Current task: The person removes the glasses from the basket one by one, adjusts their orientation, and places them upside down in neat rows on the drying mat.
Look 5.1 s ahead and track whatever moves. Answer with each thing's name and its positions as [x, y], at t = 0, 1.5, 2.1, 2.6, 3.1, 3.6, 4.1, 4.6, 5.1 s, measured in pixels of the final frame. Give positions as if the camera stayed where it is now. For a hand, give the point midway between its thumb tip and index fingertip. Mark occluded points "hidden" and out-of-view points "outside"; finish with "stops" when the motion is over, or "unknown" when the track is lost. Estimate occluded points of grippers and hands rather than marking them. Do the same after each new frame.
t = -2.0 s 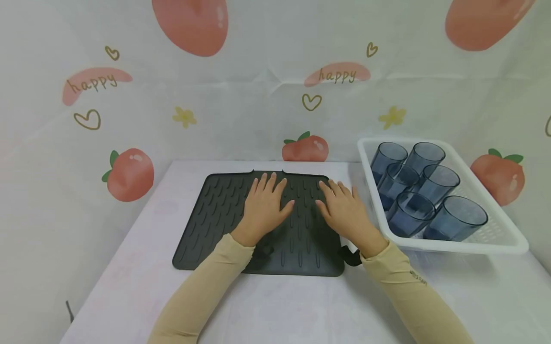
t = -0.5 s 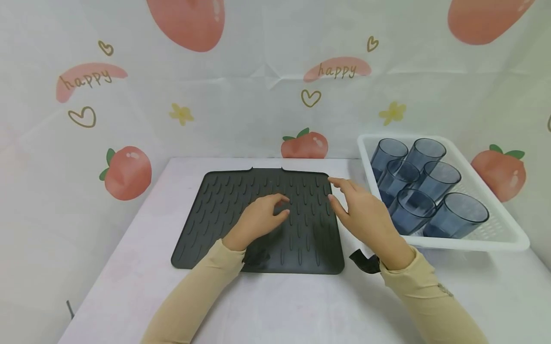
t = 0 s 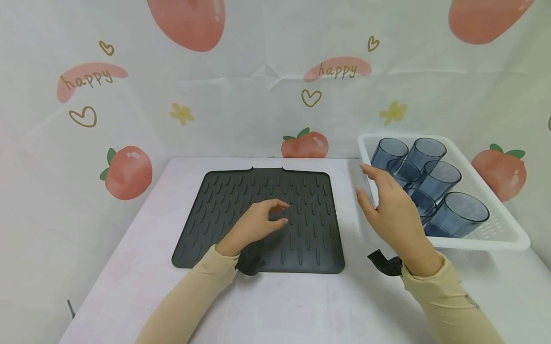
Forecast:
right hand: [360, 177] [464, 173] [479, 185] [473, 189] [466, 191] [460, 194] [454, 196] [453, 201] [451, 204]

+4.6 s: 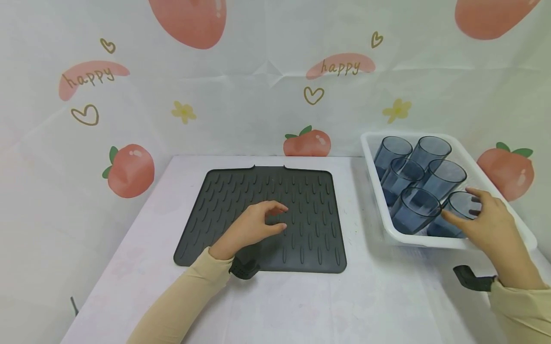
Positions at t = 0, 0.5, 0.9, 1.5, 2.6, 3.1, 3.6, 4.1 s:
blue translucent glass: [456, 215] [456, 215] [457, 215] [472, 212] hidden hidden [495, 188] [471, 190]
left hand: [284, 220] [283, 220] [283, 219] [283, 219] [285, 217] [287, 213] [288, 212] [290, 208]
right hand: [458, 200] [456, 204] [456, 204] [475, 198] unknown

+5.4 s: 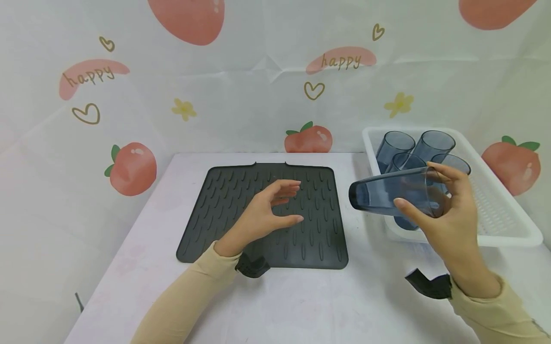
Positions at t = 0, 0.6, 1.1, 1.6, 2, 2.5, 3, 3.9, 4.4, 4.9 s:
blue translucent glass: [399, 193] [382, 198] [374, 199] [362, 202] [354, 203] [348, 205] [346, 206] [332, 211] [312, 207] [304, 204]
left hand: [299, 202] [305, 203] [313, 205] [318, 207] [321, 209] [322, 211] [322, 213] [307, 202] [300, 188] [296, 187]
right hand: [413, 184] [395, 189] [386, 190] [374, 192] [365, 195] [359, 197] [360, 196] [343, 218] [338, 220] [338, 236]

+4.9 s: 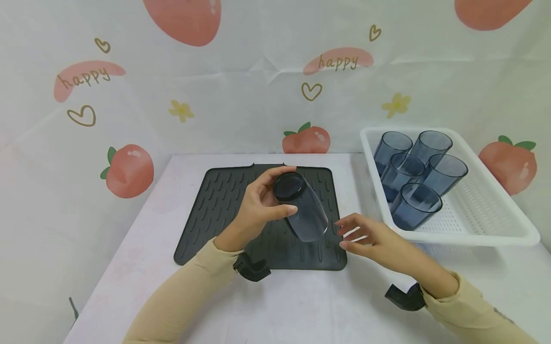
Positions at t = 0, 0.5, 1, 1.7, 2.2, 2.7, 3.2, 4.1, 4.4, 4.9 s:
blue translucent glass: [301, 205] [295, 202] [287, 198] [251, 175] [231, 171] stops
left hand: [293, 188] [288, 185] [282, 182] [246, 160] [225, 154] [221, 157] stops
right hand: [336, 237] [335, 255] [334, 260] [334, 260] [333, 261] [334, 262] [335, 261] [332, 262] [335, 261] [342, 250]

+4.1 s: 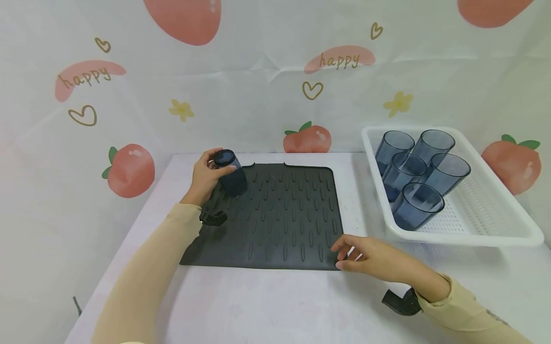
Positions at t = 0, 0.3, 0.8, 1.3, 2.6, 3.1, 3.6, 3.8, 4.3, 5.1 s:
right hand: [333, 262] [336, 261] [343, 250] [363, 218] [433, 175] [426, 177] [418, 180] [416, 180] [414, 183] [409, 187]

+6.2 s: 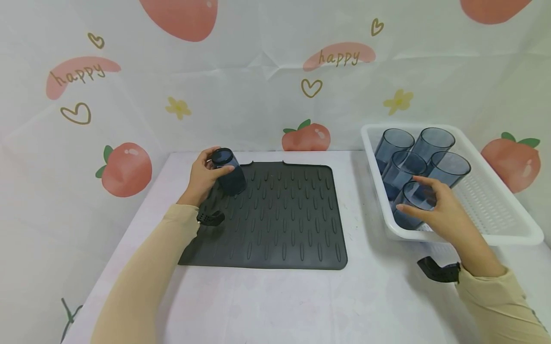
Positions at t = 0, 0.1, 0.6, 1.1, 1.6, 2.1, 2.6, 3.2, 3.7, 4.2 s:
blue translucent glass: [415, 205] [415, 205] [414, 206] [418, 206] [422, 204] [426, 201] [431, 196] [442, 184] [434, 180] [412, 185]
left hand: [222, 157] [222, 157] [222, 157] [222, 157] [223, 156] [219, 149] [215, 141] [224, 144] [238, 151] [251, 162]
right hand: [405, 191] [406, 193] [406, 197] [410, 197] [418, 190] [423, 188] [433, 184] [452, 176] [451, 172] [427, 178]

